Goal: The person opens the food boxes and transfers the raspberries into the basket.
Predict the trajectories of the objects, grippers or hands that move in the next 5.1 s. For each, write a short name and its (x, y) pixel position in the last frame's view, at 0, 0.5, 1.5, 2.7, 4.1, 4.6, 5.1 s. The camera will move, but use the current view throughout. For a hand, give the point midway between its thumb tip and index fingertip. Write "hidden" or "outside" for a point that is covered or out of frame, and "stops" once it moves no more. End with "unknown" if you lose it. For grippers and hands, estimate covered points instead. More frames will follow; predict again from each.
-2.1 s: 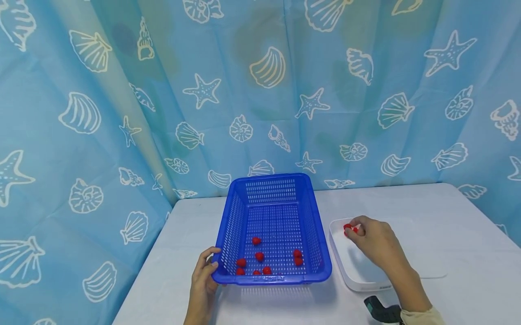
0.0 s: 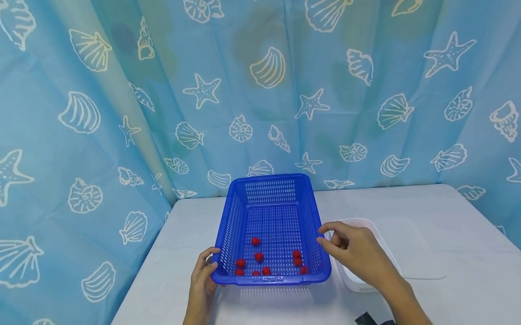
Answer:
red raspberry: hidden (347, 234) (347, 234) (347, 234) (341, 226) (335, 225) (324, 229)
right hand: (322, 234) (349, 221) (351, 233) (351, 236) (346, 225) (341, 225) (330, 229)

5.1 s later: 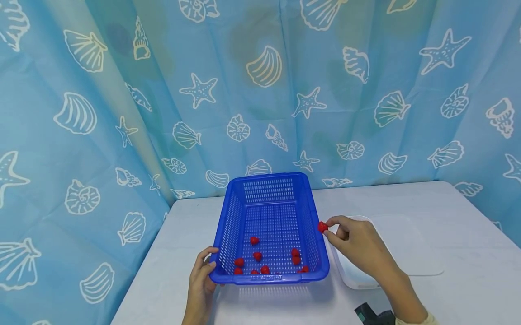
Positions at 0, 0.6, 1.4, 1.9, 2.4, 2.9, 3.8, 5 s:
red raspberry: (322, 227) (312, 233) (293, 261) stops
right hand: (328, 227) (318, 233) (348, 219) (355, 227) (355, 229) (355, 232) (357, 235) (350, 232)

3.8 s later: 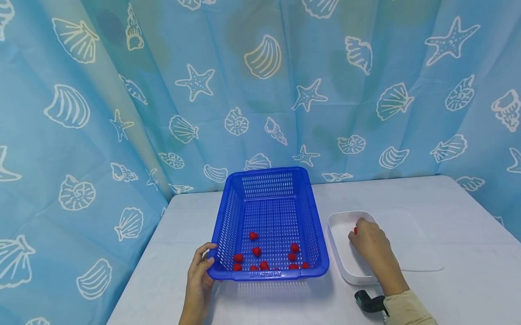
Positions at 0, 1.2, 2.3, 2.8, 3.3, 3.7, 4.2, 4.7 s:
red raspberry: (356, 230) (350, 227) (345, 222) (343, 220) (340, 220) (338, 220) (335, 222) (330, 223)
right hand: (357, 231) (350, 228) (345, 221) (344, 219) (341, 218) (339, 219) (335, 220) (332, 222)

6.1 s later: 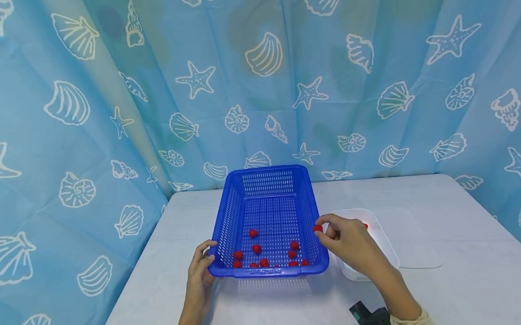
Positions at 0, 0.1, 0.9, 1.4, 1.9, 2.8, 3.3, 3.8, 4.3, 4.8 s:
red raspberry: (318, 229) (317, 230) (297, 259) stops
right hand: (318, 228) (317, 230) (329, 221) (347, 215) (358, 217) (361, 228) (358, 229) (358, 230) (358, 227) (357, 232)

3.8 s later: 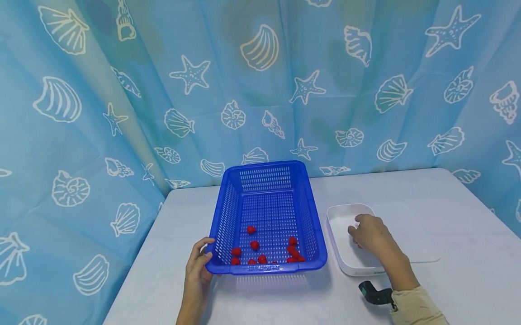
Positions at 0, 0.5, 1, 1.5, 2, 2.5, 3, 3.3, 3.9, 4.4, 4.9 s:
red raspberry: (361, 227) (361, 227) (361, 227) (361, 227) (361, 227) (361, 227) (361, 227) (362, 243) (358, 233) (356, 228) (352, 221)
right hand: (356, 225) (355, 222) (355, 227) (356, 231) (365, 224) (368, 233) (365, 231) (361, 240) (361, 237) (356, 228) (351, 221)

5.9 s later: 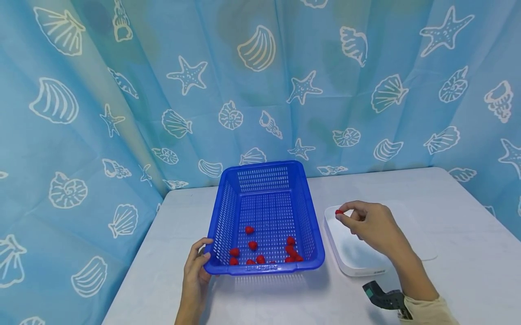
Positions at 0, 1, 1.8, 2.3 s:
red raspberry: (339, 213) (327, 213) (303, 232) (298, 250)
right hand: (340, 212) (327, 213) (317, 216) (327, 214)

